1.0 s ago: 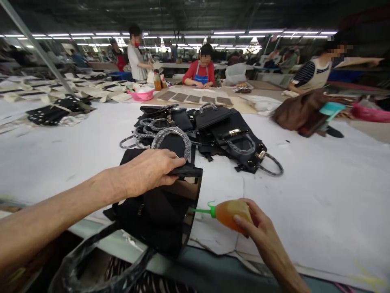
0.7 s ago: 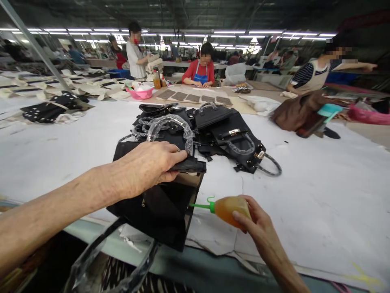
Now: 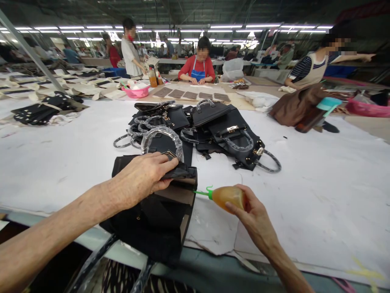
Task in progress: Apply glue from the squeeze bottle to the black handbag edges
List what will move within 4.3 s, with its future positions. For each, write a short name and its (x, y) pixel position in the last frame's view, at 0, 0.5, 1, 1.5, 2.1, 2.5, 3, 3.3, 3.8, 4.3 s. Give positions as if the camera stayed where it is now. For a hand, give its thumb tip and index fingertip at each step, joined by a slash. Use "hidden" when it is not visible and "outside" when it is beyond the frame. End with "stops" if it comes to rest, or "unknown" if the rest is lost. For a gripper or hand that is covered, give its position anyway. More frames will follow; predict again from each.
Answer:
black handbag with plastic-wrapped handles: (155, 208) (154, 210) (153, 215) (153, 214) (153, 215) (154, 216) stops
amber glue squeeze bottle with green nozzle: (227, 198) (227, 209) (227, 207) (228, 214) (226, 213) (227, 218) (227, 221) (227, 227) (229, 240) (233, 254)
left hand: (168, 176)/(176, 165) (169, 177)/(175, 169) (169, 181)/(176, 170) (169, 181)/(176, 171) (169, 182)/(176, 171) (168, 183)/(176, 172) (168, 186)/(175, 175) (168, 186)/(176, 173) stops
right hand: (228, 201)/(233, 190) (226, 212)/(231, 199) (226, 208)/(230, 200) (226, 219)/(230, 203) (226, 213)/(232, 209) (226, 217)/(231, 213) (228, 218)/(231, 217) (229, 225)/(231, 223) (231, 237)/(231, 233) (237, 250)/(233, 247)

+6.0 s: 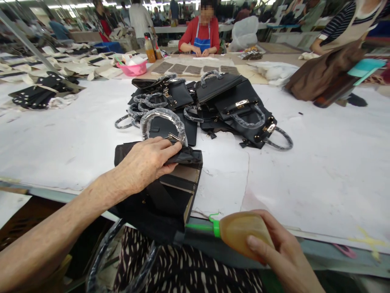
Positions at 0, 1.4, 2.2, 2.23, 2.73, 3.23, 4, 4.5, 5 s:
black handbag with plastic-wrapped handles: (158, 192) (158, 192) (159, 189) (158, 189) (159, 190) (158, 182) (205, 163) (195, 163) (189, 167)
amber glue squeeze bottle with green nozzle: (244, 234) (235, 207) (247, 236) (250, 236) outside (353, 197) (305, 137) (268, 92) (273, 107)
left hand: (174, 160)/(180, 149) (173, 160)/(180, 147) (173, 158)/(180, 145) (173, 158)/(180, 145) (171, 157)/(176, 147) (170, 145)/(181, 134) (196, 207)/(190, 204) unknown
right hand: (246, 231)/(243, 222) (236, 209)/(239, 199) (252, 222)/(237, 220) (255, 220)/(240, 218) (371, 186)/(367, 170) (341, 202)/(330, 184) unknown

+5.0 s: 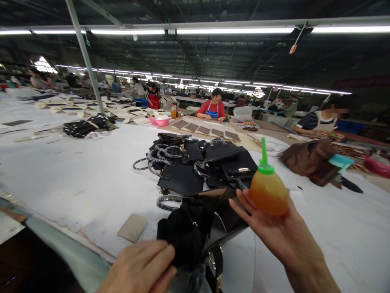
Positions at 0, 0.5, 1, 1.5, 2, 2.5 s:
black handbag with plastic-wrapped handles: (199, 230) (197, 234) (197, 234) (197, 238) stops

